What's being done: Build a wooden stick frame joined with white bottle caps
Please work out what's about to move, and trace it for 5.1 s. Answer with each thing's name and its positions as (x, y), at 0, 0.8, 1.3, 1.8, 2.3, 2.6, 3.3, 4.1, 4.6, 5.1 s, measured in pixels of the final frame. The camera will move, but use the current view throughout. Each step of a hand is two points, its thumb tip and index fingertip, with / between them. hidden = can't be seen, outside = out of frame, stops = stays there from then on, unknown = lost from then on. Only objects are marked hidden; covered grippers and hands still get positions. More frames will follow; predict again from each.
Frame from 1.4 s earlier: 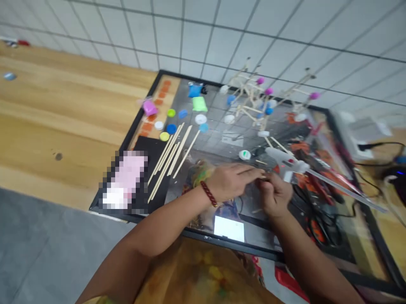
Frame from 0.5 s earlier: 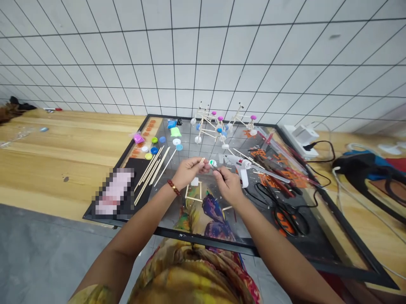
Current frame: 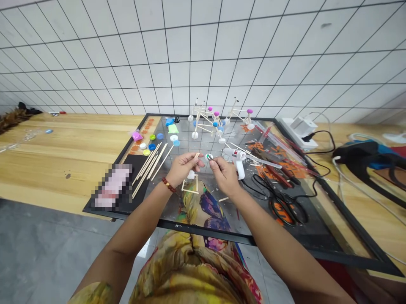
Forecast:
left hand: (203, 157)/(204, 156) (204, 162)/(210, 163) (204, 160)/(209, 163) (204, 162)/(210, 165) (204, 164)/(211, 165) (205, 161)/(202, 168) (205, 163)/(201, 174) (202, 161)/(204, 165) (203, 163)/(204, 166) (204, 165)/(205, 169)
right hand: (209, 161)/(211, 169) (206, 163)/(207, 172) (207, 162)/(206, 172) (207, 163)/(207, 173) (208, 163)/(208, 175) stops

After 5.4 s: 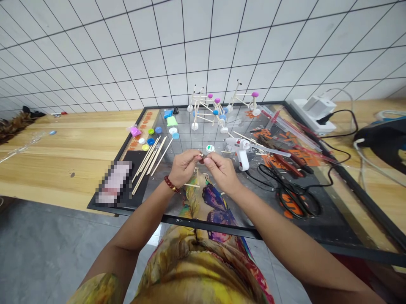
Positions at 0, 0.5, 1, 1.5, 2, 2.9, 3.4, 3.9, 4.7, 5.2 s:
wooden stick frame with white cap: (193, 178) (193, 178) (193, 178) (193, 178) (193, 178) (193, 178) (193, 178) (190, 174) (190, 161) (188, 155)
small blue-handled scissors: (206, 157) (206, 159) (206, 157) (206, 159) (217, 158) hidden hidden (234, 192) stops
left hand: (202, 156)/(203, 162) (202, 157)/(203, 165) (203, 157)/(203, 165) (201, 155)/(200, 164) (189, 144)/(193, 144) (199, 152)/(196, 146) (193, 171)/(194, 156) (193, 168)/(193, 162) (192, 153)/(185, 150) (191, 151)/(184, 152)
right hand: (204, 158)/(205, 168) (204, 157)/(206, 170) (205, 153)/(208, 168) (204, 156)/(210, 170) (207, 156)/(213, 161) (233, 177)/(235, 181) (213, 165)/(211, 164) (192, 186)/(194, 184) (179, 175)/(190, 172) (196, 163)/(196, 164)

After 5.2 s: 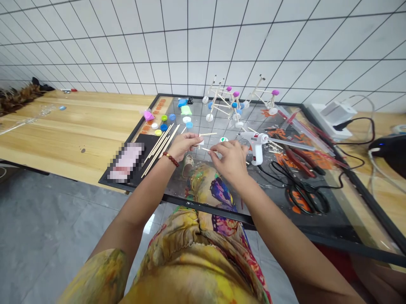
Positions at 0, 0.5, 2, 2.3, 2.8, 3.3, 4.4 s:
wooden stick frame with white cap: (205, 142) (210, 146) (209, 149) (209, 148) (210, 147) (209, 148) (206, 147)
left hand: (207, 139)/(199, 139) (212, 143)/(202, 142) (211, 148)/(200, 146) (211, 146)/(199, 142) (207, 145)/(197, 137) stops
right hand: (209, 151)/(209, 153) (211, 152)/(209, 153) (208, 157)/(207, 155) (211, 156)/(209, 157) (211, 156)/(208, 159) (212, 154)/(208, 156) (211, 154)/(217, 146)

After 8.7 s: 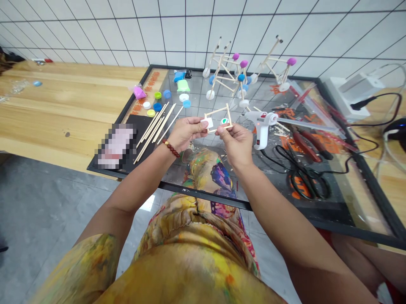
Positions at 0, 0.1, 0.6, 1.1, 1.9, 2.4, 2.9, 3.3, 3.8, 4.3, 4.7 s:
wooden stick frame with white cap: (218, 118) (218, 118) (217, 119) (215, 121) (217, 118) (217, 119) (217, 120) (217, 121) (210, 132) (207, 133) (206, 131)
right hand: (217, 127)/(218, 132) (217, 127)/(218, 132) (216, 127)/(217, 132) (214, 128)/(215, 133) (217, 124)/(218, 131) (218, 123)/(219, 125) (214, 128)/(217, 129) (218, 124)/(220, 123) (214, 125)/(214, 131) (210, 128)/(213, 133) (225, 117)/(217, 126)

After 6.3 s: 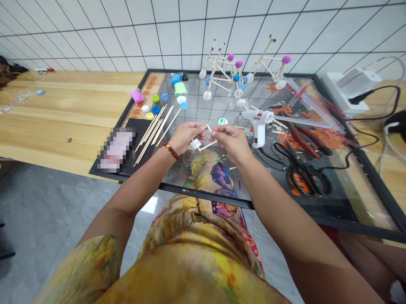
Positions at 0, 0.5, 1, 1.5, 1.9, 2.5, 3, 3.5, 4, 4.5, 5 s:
wooden stick frame with white cap: (203, 138) (203, 138) (202, 135) (203, 131) (205, 134) (209, 135) (211, 136) (210, 136) (210, 128) (215, 118) (217, 118)
left hand: (208, 126)/(207, 129) (209, 127)/(207, 130) (205, 123)/(205, 126) (200, 117)/(203, 119) (202, 119)/(202, 121) (203, 123)/(203, 126) (203, 128)/(201, 127) (201, 130)/(200, 127) (197, 126)/(197, 123) (201, 125)/(199, 122) (205, 124)/(203, 124)
right hand: (208, 132)/(211, 134) (208, 133)/(210, 134) (211, 126)/(212, 133) (208, 126)/(214, 136) (208, 126)/(217, 137) (214, 127)/(215, 130) (214, 125)/(218, 129) (215, 123)/(217, 129) (224, 115)/(219, 123) (211, 128)/(217, 127) (213, 129)/(219, 126)

